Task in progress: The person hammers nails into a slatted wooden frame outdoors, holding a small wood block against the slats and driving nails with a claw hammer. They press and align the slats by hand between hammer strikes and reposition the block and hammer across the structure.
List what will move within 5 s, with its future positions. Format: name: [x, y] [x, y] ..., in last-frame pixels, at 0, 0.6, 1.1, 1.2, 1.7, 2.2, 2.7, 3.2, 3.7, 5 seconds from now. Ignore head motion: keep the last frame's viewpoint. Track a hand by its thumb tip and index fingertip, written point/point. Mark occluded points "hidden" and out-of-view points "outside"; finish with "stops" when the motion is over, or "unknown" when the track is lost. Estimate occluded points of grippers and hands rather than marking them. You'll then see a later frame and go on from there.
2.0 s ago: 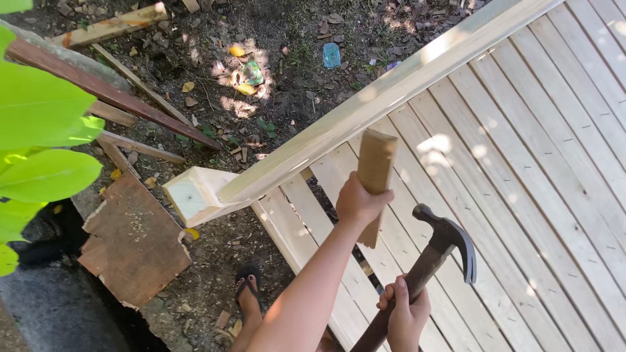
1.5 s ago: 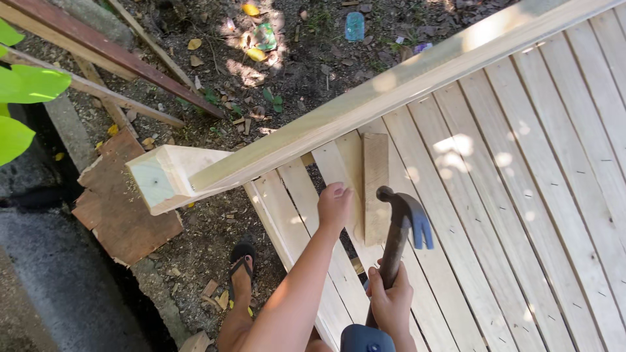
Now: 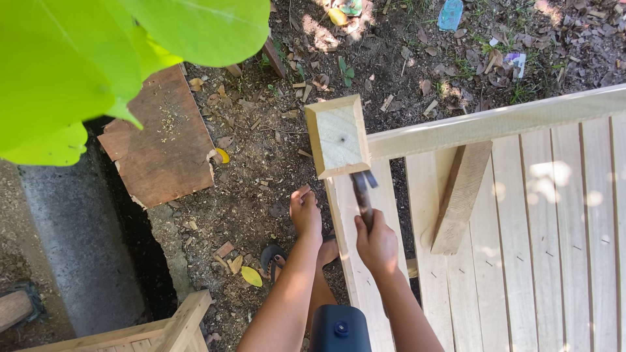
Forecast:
claw hammer with wooden handle: [366, 210] [377, 226] [367, 197] [371, 204] [365, 197] [365, 193] [405, 245] [411, 256] [449, 265] [388, 344]
left hand: [311, 190]/[309, 185] [307, 199]/[304, 194] [302, 204]/[300, 197] [305, 202]/[303, 196] [297, 203]/[295, 199] [310, 200]/[308, 197] [350, 214]/[361, 203] [340, 214]/[355, 202] [355, 230]/[381, 198] [331, 223]/[357, 208]
right hand: [360, 218]/[368, 215] [371, 229]/[378, 235] [358, 198]/[366, 204] [367, 208]/[374, 212] [361, 204]/[371, 209] [361, 200]/[370, 206] [391, 246]/[391, 258] [395, 259]/[394, 269] [426, 268]/[428, 272] [371, 329]/[375, 333]

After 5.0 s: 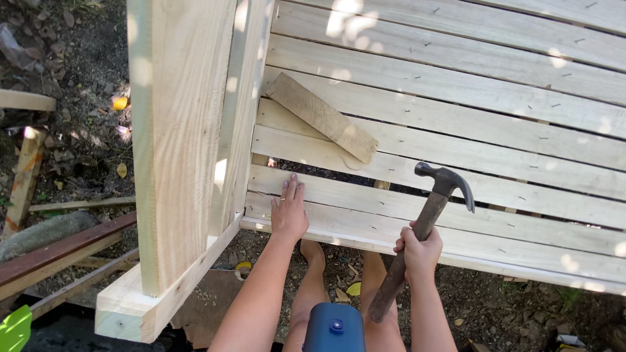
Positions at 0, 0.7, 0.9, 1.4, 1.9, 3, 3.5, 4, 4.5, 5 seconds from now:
claw hammer with wooden handle: [425, 220] [384, 234] [381, 237] [398, 244] [387, 228] [383, 146] [389, 120] stops
small wood block: [323, 117] [324, 123] [321, 123] [314, 127] [341, 91] [337, 81] stops
long pale wooden slat: [416, 176] [416, 176] [416, 176] [416, 176] [416, 176] [433, 180] [411, 174] [383, 169] [377, 170] [376, 171]
left hand: [302, 212]/[301, 182] [327, 152]/[328, 118] [316, 136]/[340, 106] [308, 139]/[324, 107] [316, 136]/[329, 98] [304, 197]/[291, 140] [308, 165]/[294, 139] [302, 166]/[297, 146] [304, 158]/[298, 140] [309, 161]/[303, 143]
right hand: [405, 228]/[412, 225] [365, 241]/[370, 238] [361, 249]/[365, 245] [375, 248]/[380, 246] [366, 232]/[370, 230] [378, 166]/[392, 158] [312, 167]/[320, 142] [306, 165]/[322, 144] [312, 162]/[324, 145] [314, 163]/[325, 148]

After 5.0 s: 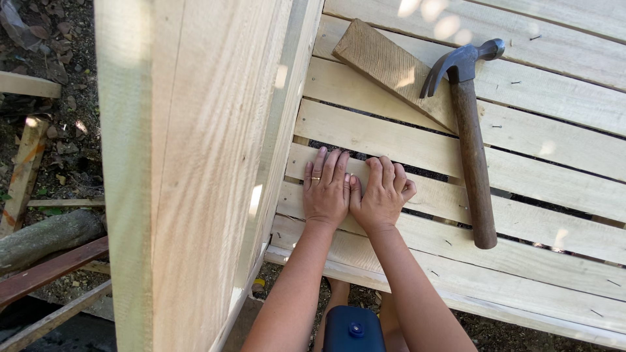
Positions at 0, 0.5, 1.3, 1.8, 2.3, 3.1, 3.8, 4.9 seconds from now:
long pale wooden slat: [450, 202] [464, 209] [462, 208] [456, 207] [453, 205] [454, 207] [454, 209] [458, 211]
right hand: [355, 179]/[371, 162] [354, 183]/[368, 164] [355, 189]/[380, 165] [356, 188]/[380, 164] [355, 189]/[379, 165] [338, 144]/[357, 112] [335, 149]/[359, 115] [362, 188]/[378, 170]

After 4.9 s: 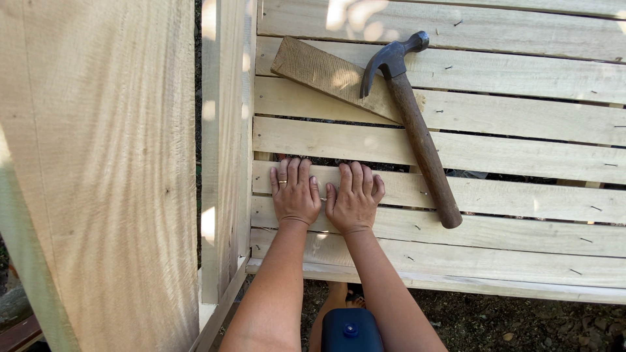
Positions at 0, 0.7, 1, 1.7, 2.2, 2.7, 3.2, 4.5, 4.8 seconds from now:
claw hammer with wooden handle: [413, 119] [413, 119] [413, 119] [413, 119] [413, 119] [413, 119] [413, 119] [317, 173] [317, 176]
long pale wooden slat: [425, 192] [474, 201] [505, 210] [473, 202] [414, 183] [404, 187] [404, 183] [423, 188] [421, 186]
left hand: [315, 180]/[306, 160] [316, 185]/[305, 165] [315, 189]/[304, 165] [324, 188]/[311, 166] [327, 175]/[314, 154] [323, 167]/[311, 149] [320, 167]/[311, 150] [325, 163]/[316, 139] [325, 160]/[312, 138]
right hand: [331, 185]/[343, 165] [326, 189]/[340, 167] [326, 192]/[340, 170] [332, 191]/[347, 167] [330, 183]/[348, 156] [329, 178]/[345, 155] [353, 168]/[351, 150] [328, 186]/[333, 174] [329, 188]/[333, 175]

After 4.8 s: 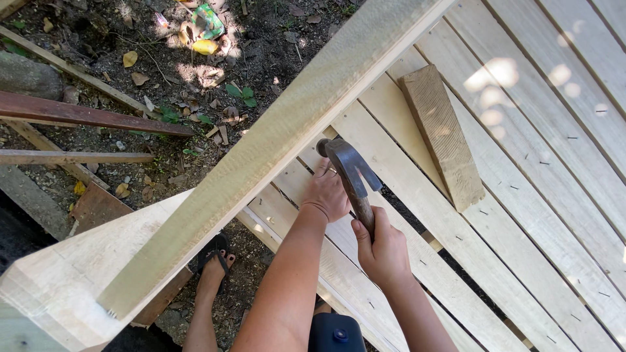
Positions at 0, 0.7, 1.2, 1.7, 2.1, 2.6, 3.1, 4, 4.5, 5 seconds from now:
claw hammer with wooden handle: [362, 207] [361, 204] [357, 210] [346, 204] [357, 219] [366, 223] [341, 202] [477, 168] [481, 172] [481, 172]
left hand: [353, 190]/[356, 165] [353, 192]/[358, 165] [355, 193]/[355, 172] [361, 185]/[365, 165] [360, 203]/[373, 186] [362, 202]/[368, 184] [367, 197]/[378, 178] [343, 200]/[355, 170] [340, 199]/[336, 164] [341, 200]/[343, 168]
right hand: [356, 222]/[364, 213] [353, 218]/[364, 211] [350, 221]/[362, 214] [339, 217]/[350, 220] [351, 231]/[360, 231] [353, 230]/[362, 227] [336, 211]/[354, 211] [458, 165]/[484, 162] [370, 196]/[393, 167] [374, 197]/[393, 172]

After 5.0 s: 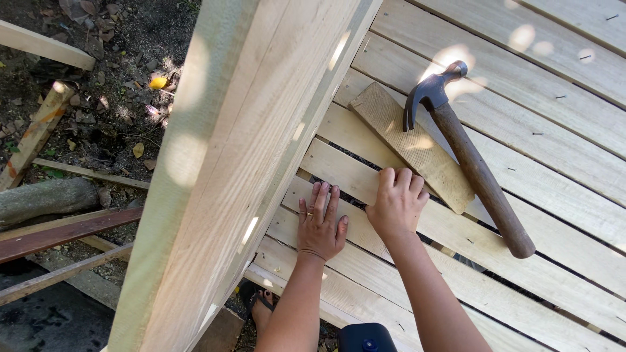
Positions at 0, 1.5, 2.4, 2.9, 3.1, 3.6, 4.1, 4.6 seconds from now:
claw hammer with wooden handle: [464, 152] [464, 152] [458, 150] [569, 209] [555, 257] [486, 240] [530, 225] [537, 226]
small wood block: [412, 147] [390, 151] [407, 177] [379, 148] [393, 143] [388, 137] [396, 139] [394, 145]
left hand: [344, 218]/[334, 187] [346, 220]/[340, 189] [427, 186]/[392, 152] [403, 159]/[365, 129] [414, 156]/[377, 125] [413, 147]/[376, 117] [412, 149]/[378, 117] [412, 159]/[380, 128]
right hand: [375, 205]/[384, 176] [406, 194]/[410, 163] [461, 188]/[486, 166] [547, 252]/[532, 256] [503, 289]/[497, 286] [480, 268]/[482, 284] [515, 259]/[504, 277] [523, 278]/[505, 289]

